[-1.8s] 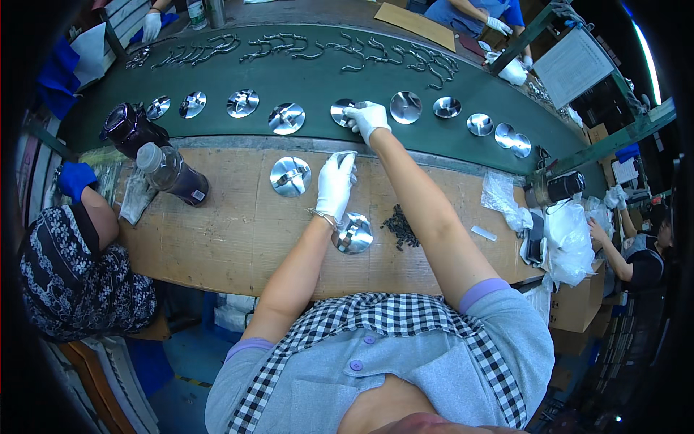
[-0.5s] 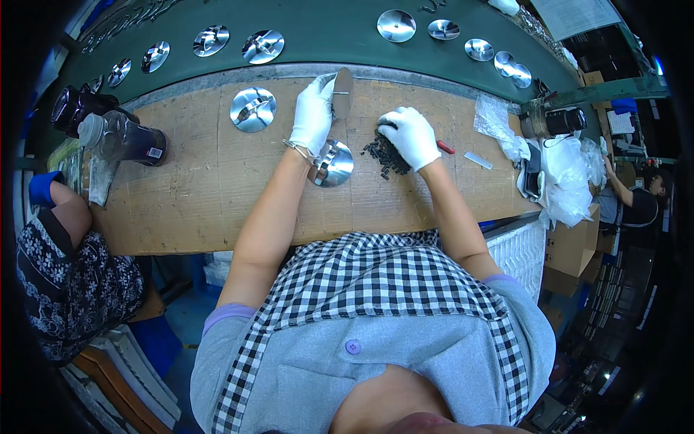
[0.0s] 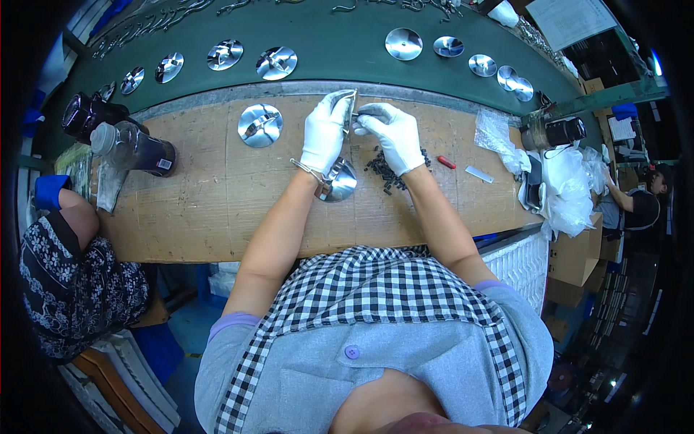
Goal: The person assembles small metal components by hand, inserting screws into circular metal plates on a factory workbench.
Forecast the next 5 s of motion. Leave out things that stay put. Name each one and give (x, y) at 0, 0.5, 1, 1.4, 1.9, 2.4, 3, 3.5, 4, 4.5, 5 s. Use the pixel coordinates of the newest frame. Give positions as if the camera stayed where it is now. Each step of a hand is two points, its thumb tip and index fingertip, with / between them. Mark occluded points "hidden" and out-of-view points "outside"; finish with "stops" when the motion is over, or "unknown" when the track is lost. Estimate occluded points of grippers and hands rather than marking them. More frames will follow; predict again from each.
round shiny metal lid: (350, 113) (346, 115) (373, 53) (404, 48) stops
round shiny metal lid: (276, 63) (276, 63) (276, 63) (292, 61) (330, 101) (336, 105) (323, 107) (345, 114) (343, 112) (341, 113) (367, 54)
left hand: (348, 99)/(349, 93) (343, 100)/(349, 92) (326, 92)/(326, 87) (302, 88)/(312, 94) (312, 90)/(324, 88) (335, 94)/(333, 87) (323, 93)/(329, 88) (340, 99)/(347, 96) (344, 100)/(350, 95) (342, 98)/(350, 93) (327, 93)/(327, 85)
right hand: (364, 119)/(361, 111) (370, 107)/(369, 94) (360, 63)/(356, 58) (306, 62)/(314, 65) (351, 103)/(348, 99) (354, 109)/(349, 106) (401, 106)/(404, 87) (393, 136)/(391, 130) (362, 116)/(360, 107) (363, 110)/(363, 97) (381, 63)/(376, 62)

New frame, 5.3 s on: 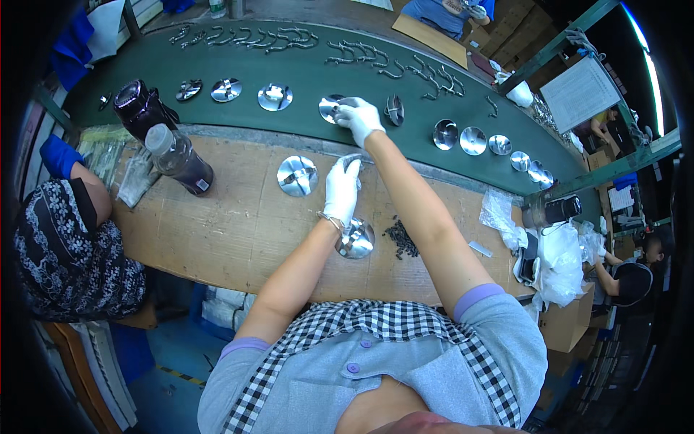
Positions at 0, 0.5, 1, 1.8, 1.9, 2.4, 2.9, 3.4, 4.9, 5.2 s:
round shiny metal lid: (334, 109) (371, 158) (385, 192) (406, 177) (392, 187) (376, 181) (377, 182) (377, 181) (426, 141) (426, 141)
left hand: (359, 161)/(362, 156) (366, 155)/(367, 153) (374, 162)/(385, 168) (388, 172)/(382, 159) (383, 172)/(381, 163) (363, 163)/(375, 160) (366, 169)/(374, 160) (370, 168)/(377, 158) (405, 189)/(402, 170) (411, 216)/(411, 197)
right hand: (343, 108)/(342, 103) (391, 144)/(388, 133) (389, 159)/(386, 164) (407, 173)/(405, 167) (401, 185)/(397, 179) (397, 194)/(397, 192) (387, 188)/(385, 179) (391, 178)/(391, 176) (360, 251)/(338, 225) (348, 277)/(331, 264)

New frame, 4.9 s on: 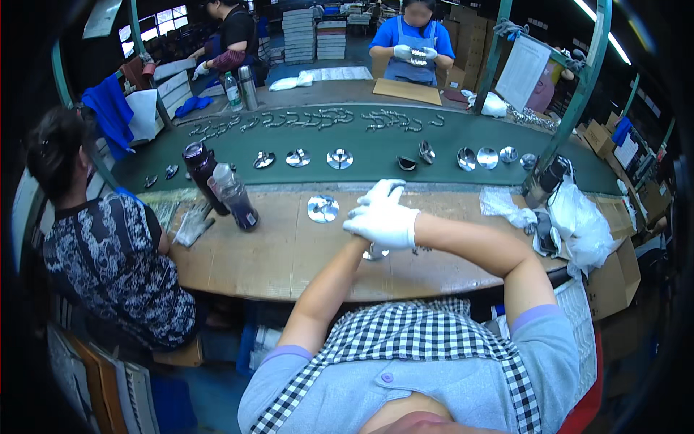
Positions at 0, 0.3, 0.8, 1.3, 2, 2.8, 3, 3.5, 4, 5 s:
round shiny metal lid: (339, 158) (339, 158) (339, 158) (339, 158) (349, 180) (391, 213) (406, 199) (387, 202) (399, 200) (412, 196)
left hand: (400, 192)/(396, 181) (406, 204)/(404, 192) (399, 201)/(407, 197) (337, 198)/(348, 193) (346, 212)/(345, 205) (381, 194)/(388, 204) (389, 186)/(388, 192) (384, 194)/(388, 193) (395, 192)/(399, 194) (406, 190)/(408, 188)
right hand: (378, 247)/(356, 229) (368, 258)/(351, 246) (334, 288)/(321, 272) (302, 280)/(282, 267) (349, 181)/(354, 184) (396, 194)/(392, 200) (412, 184)/(410, 193) (408, 226)/(411, 224) (407, 204)/(405, 200) (421, 197)/(420, 192)

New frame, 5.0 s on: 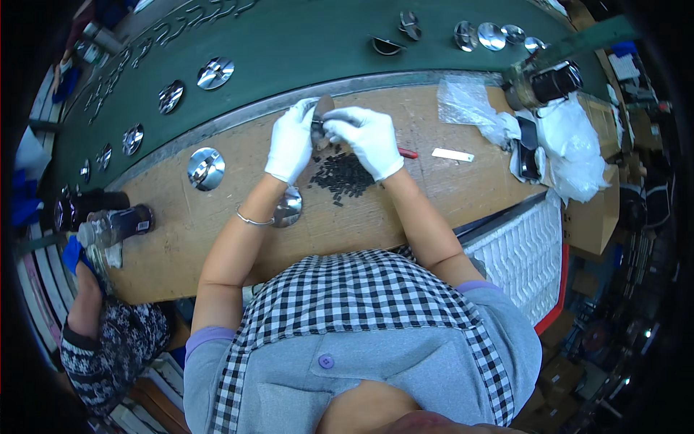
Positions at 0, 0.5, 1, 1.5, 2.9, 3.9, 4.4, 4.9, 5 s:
round shiny metal lid: (322, 122) (409, 96) stops
round shiny metal lid: (215, 73) (215, 73) (232, 71) (233, 78) (331, 97) (320, 109) (328, 117) stops
crumpled clear plastic bag: (465, 104) (465, 104) (481, 128) (504, 114) (523, 56) stops
left hand: (313, 108)/(319, 100) (278, 58)/(271, 46) (235, 66)/(230, 61) (234, 77)/(226, 71) (326, 94)/(324, 82) (315, 95)/(320, 91) (318, 104)/(324, 99) (322, 108)/(324, 104) (325, 108)/(323, 102)
right hand: (336, 122)/(335, 111) (423, 92)/(427, 93) (485, 154)/(486, 141) (508, 130)/(511, 118) (348, 83)/(340, 87) (367, 139)/(367, 134) (362, 128)/(362, 125) stops

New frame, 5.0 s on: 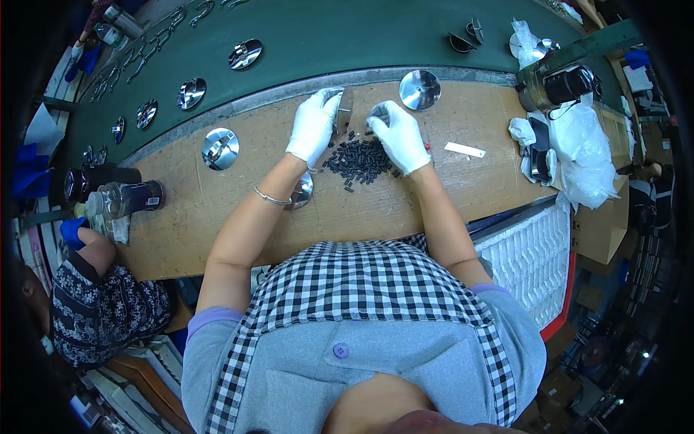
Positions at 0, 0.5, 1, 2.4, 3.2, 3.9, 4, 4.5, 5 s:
round shiny metal lid: (344, 111) (354, 110) (379, 102) (446, 89) stops
round shiny metal lid: (245, 54) (245, 54) (245, 54) (350, 117) (323, 102) (345, 109) (345, 108) (363, 103) (462, 89)
round shiny metal lid: (191, 93) (191, 93) (191, 93) (191, 93) (191, 93) (191, 93) (191, 93) (191, 93) (266, 70)
left hand: (339, 96)/(338, 91) (352, 98)/(353, 91) (366, 84)/(368, 75) (355, 103)/(361, 99) (317, 87)/(327, 85) (339, 95)/(341, 90) (339, 96)/(341, 89) (348, 86)/(352, 76) (261, 69)/(255, 58)
right hand: (372, 121)/(373, 116) (367, 117)/(362, 108) (404, 101)/(399, 101) (361, 78)/(352, 90) (372, 133)/(371, 128) (358, 114)/(354, 104) (356, 114)/(352, 104) (385, 102)/(381, 108) (474, 83)/(479, 85)

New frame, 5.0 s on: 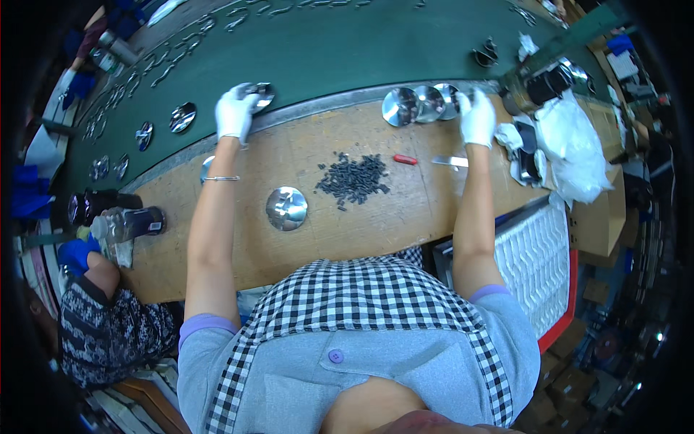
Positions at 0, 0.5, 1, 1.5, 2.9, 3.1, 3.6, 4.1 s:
round shiny metal lid: (258, 98) (327, 109) (332, 135) (299, 131) (322, 120) (380, 101) (472, 104) (468, 105)
round shiny metal lid: (182, 117) (182, 117) (182, 117) (182, 117) (182, 117) (182, 117) (250, 99) (308, 112)
left hand: (254, 95)/(249, 84) (315, 103)/(301, 88) (310, 102)/(324, 110) (299, 115)/(307, 109) (320, 109)/(327, 102) (309, 94)/(304, 83) (248, 98)/(249, 90) (308, 105)/(295, 87)
right hand: (458, 95)/(465, 96) (341, 116)/(342, 99) (345, 107)/(343, 111) (345, 153)/(345, 149) (352, 113)/(349, 108) (402, 104)/(398, 110) (476, 91)/(487, 90) (339, 112)/(339, 95)

